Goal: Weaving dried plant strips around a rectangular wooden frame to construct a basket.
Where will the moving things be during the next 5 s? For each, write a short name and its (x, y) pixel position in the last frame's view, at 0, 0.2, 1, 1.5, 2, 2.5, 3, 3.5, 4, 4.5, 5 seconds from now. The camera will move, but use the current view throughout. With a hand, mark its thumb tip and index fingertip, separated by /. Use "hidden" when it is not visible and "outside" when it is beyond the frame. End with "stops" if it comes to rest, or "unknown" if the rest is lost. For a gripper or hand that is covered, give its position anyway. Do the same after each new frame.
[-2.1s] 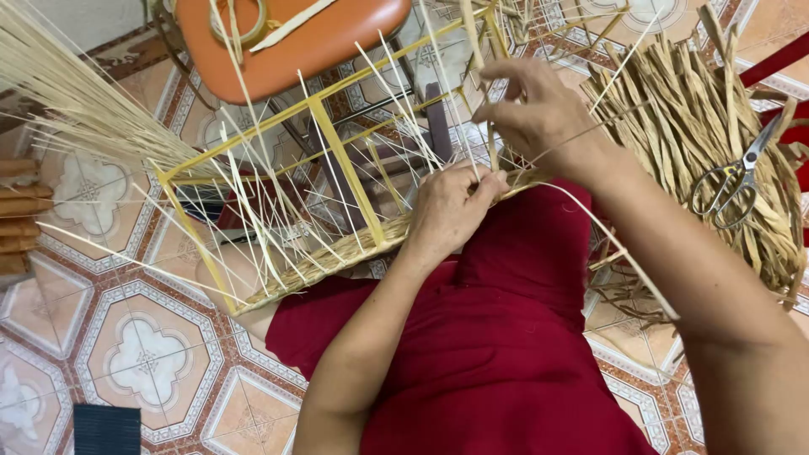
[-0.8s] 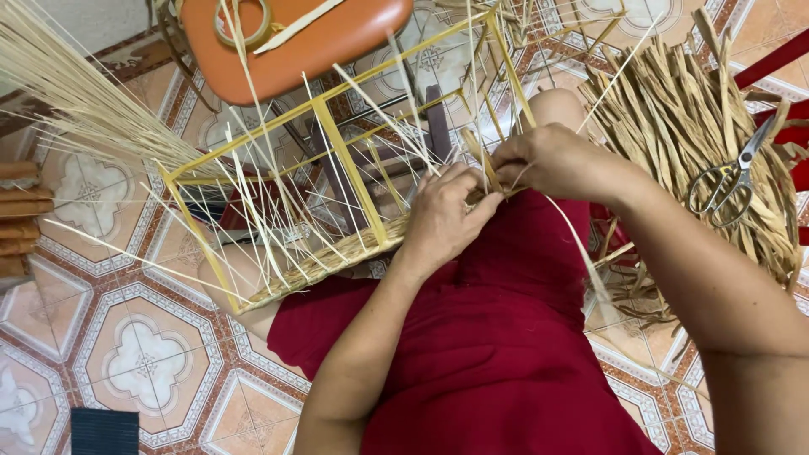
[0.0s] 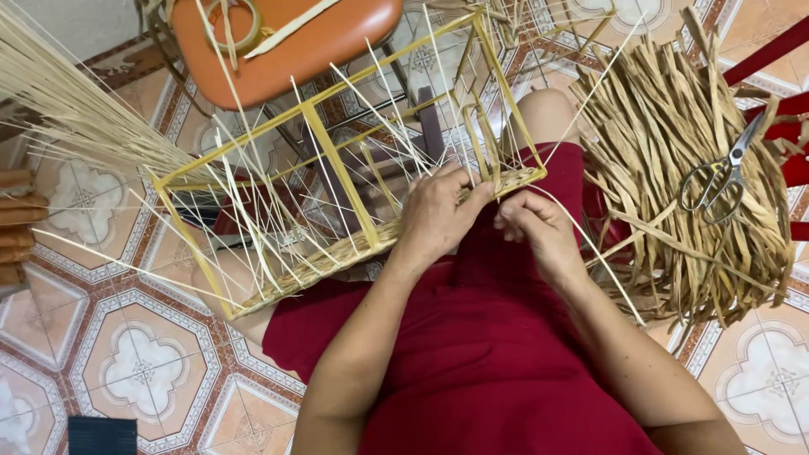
dried plant weaving strip: (480, 139) (480, 140) (511, 210) (508, 231) (494, 111) (527, 132) (513, 145) (511, 163) (520, 158) (525, 161) (521, 178)
left hand: (489, 187)/(473, 193) (492, 187)/(477, 193) (495, 185)/(479, 186) (499, 199)/(493, 195) (499, 166)/(500, 188) (521, 245)/(499, 224) (516, 201)/(499, 193) (514, 207)/(498, 183) (512, 207)/(499, 181) (514, 207)/(502, 189) (515, 212)/(502, 191)
right hand: (508, 208)/(501, 217) (504, 201)/(496, 207) (523, 245)/(515, 233) (534, 254)/(526, 245) (509, 157)/(493, 154) (537, 64)/(528, 61) (519, 127)/(512, 135) (514, 151)/(513, 149) (521, 152)/(517, 151) (517, 180)/(515, 155) (524, 191)/(516, 172)

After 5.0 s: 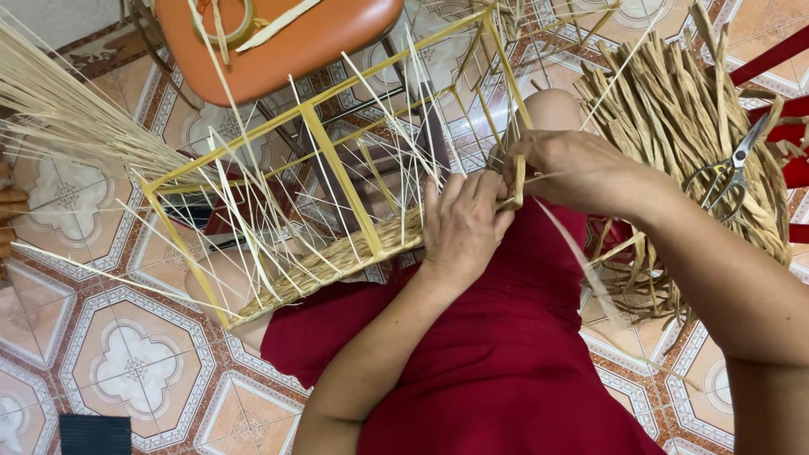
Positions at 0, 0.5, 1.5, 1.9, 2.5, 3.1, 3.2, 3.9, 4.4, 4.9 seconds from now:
dried plant weaving strip: (518, 179) (513, 188) (526, 257) (528, 248) (499, 104) (523, 140) (523, 158) (518, 185) (506, 167) (561, 248)
left hand: (513, 214)/(499, 193) (497, 200)/(493, 199) (502, 194)/(491, 162) (499, 195)/(502, 193) (510, 177)/(497, 198) (512, 207)/(500, 196) (514, 211)/(500, 196) (501, 212)/(490, 181) (513, 193)/(497, 199) (510, 191)/(490, 198)
right hand: (522, 192)/(513, 172) (558, 168)/(552, 163) (521, 232)/(513, 226) (535, 264)/(538, 279) (523, 151)/(508, 143) (517, 116)/(503, 125) (514, 151)/(503, 159) (515, 171)/(510, 169) (512, 221)/(517, 215) (631, 287)/(609, 306)

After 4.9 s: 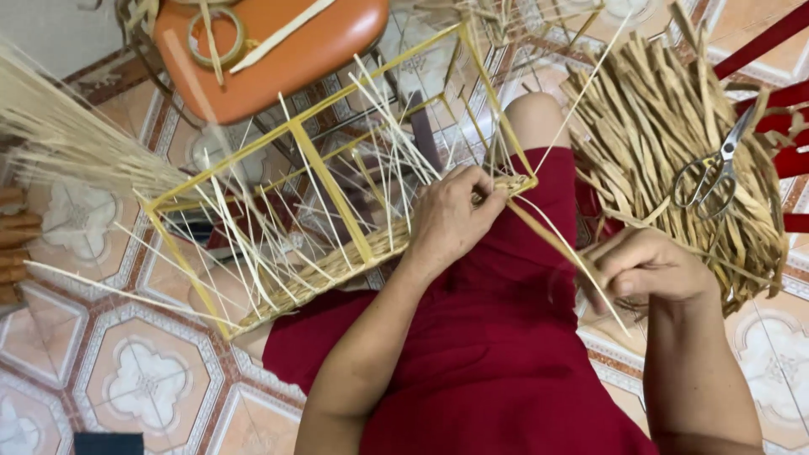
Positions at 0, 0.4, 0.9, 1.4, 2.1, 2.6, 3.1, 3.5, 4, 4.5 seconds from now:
dried plant weaving strip: (556, 245) (559, 239) (542, 188) (508, 97) (529, 144) (518, 165) (512, 175) (513, 175) (514, 158) (556, 239)
left hand: (504, 191)/(485, 198) (505, 188)/(483, 194) (509, 192)/(499, 193) (510, 168)/(498, 180) (522, 190)/(509, 183) (515, 193)/(501, 174) (518, 194)/(498, 172) (515, 193)/(499, 177) (506, 182)/(499, 190) (515, 188)/(502, 198)
right hand: (626, 282)/(606, 302) (541, 220)/(536, 228) (555, 201)/(537, 212) (505, 114)/(499, 113) (528, 142)/(517, 138) (525, 164)/(512, 155) (515, 171)/(515, 159) (516, 180)/(516, 163) (545, 189)/(539, 188) (599, 268)/(596, 277)

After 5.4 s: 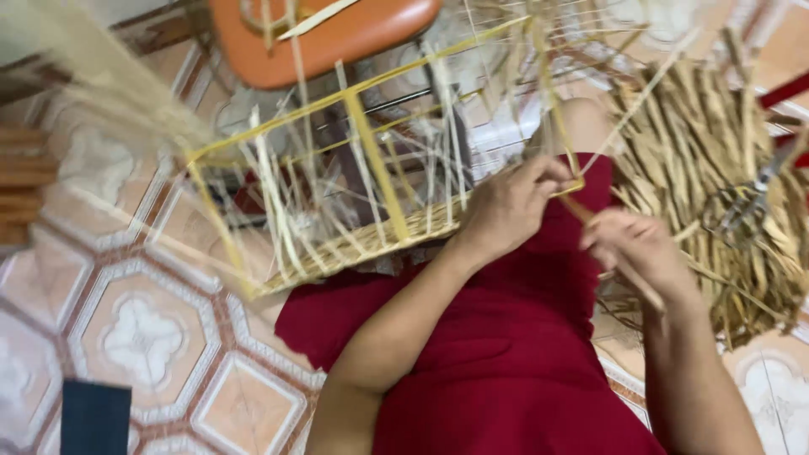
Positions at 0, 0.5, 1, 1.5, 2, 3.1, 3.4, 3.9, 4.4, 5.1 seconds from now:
dried plant weaving strip: (592, 225) (562, 128) (588, 159) (564, 159) (556, 174) (560, 189) (573, 211) (579, 207) (576, 147) (585, 163)
left hand: (556, 183)/(561, 177) (574, 188)/(567, 182) (566, 201)/(555, 186) (564, 201)/(548, 181) (559, 196)/(542, 186) (559, 184)/(543, 190) (564, 186)/(538, 186) (561, 180)/(544, 188) (576, 192)/(553, 192) (566, 208)/(553, 180)
right hand: (592, 237)/(583, 248) (580, 130)/(575, 119) (589, 148)/(575, 141) (573, 178)/(551, 151) (580, 174)/(570, 168) (560, 201)/(580, 197) (578, 212)/(577, 214) (577, 226)/(578, 206) (594, 116)/(589, 110) (580, 164)/(570, 164)

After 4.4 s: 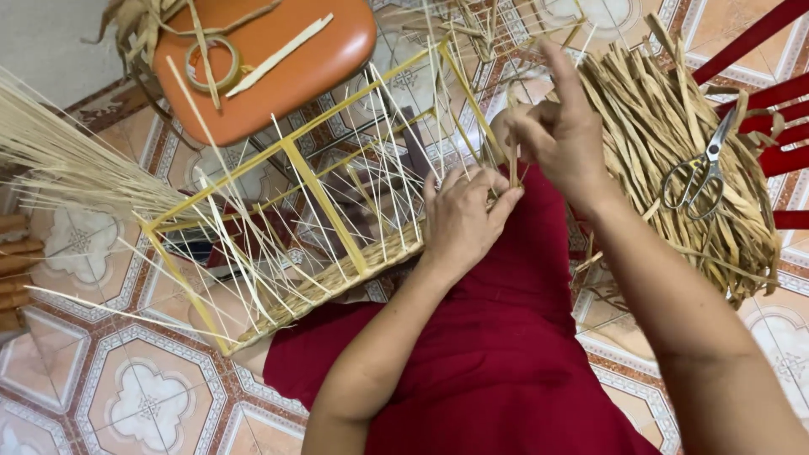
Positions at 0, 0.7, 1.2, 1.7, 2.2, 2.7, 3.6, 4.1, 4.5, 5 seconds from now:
dried plant weaving strip: (512, 152) (525, 165) (519, 184) (518, 180) (512, 188) (559, 203) (485, 150) (508, 177) (517, 173) (537, 176)
left hand: (520, 194)/(500, 197) (517, 210)/(499, 185) (513, 207)/(491, 187) (515, 198)/(498, 195) (511, 194)/(500, 196) (510, 190)/(495, 192) (509, 201)/(501, 180) (508, 199)/(507, 183) (511, 198)/(505, 187) (460, 233)/(454, 215)
right hand: (522, 121)/(517, 117) (520, 167)/(511, 168) (524, 182)/(520, 183) (518, 178)/(515, 182) (519, 203)/(531, 186) (600, 213)/(609, 216) (488, 158)/(486, 147) (520, 181)/(498, 165) (531, 162)/(527, 160) (558, 175)/(562, 166)

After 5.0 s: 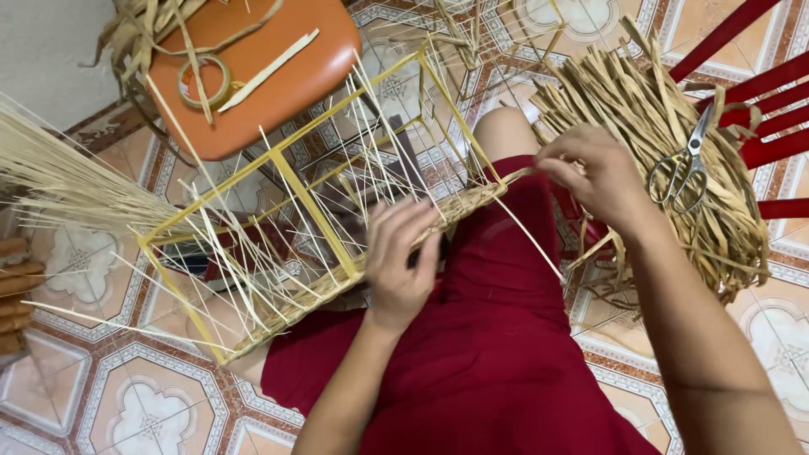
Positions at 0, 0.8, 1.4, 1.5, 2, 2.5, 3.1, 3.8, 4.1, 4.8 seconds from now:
yellow rectangular basket frame with spokes: (319, 207) (318, 202) (308, 205) (312, 208) (329, 205) (338, 200) (312, 221) (307, 228) (322, 205) (334, 198)
dried plant weaving strip: (516, 176) (477, 194) hidden hidden hidden hidden hidden hidden hidden hidden
left hand: (442, 234)/(434, 217) (445, 230)/(436, 215) (316, 302)/(297, 293) (341, 303)/(316, 290) (368, 291)/(357, 286) (379, 288)/(361, 276) (279, 358)/(248, 347) (250, 372)/(214, 350) (277, 355)/(247, 332) (225, 361)/(194, 361)
right hand: (536, 174)/(538, 164) (479, 207)/(472, 192) (493, 211)/(496, 210) (438, 261)/(435, 251) (393, 269)/(384, 257) (390, 273)/(392, 262) (345, 325)/(324, 303) (319, 337)/(291, 315) (341, 349)/(321, 344) (548, 209)/(536, 211)

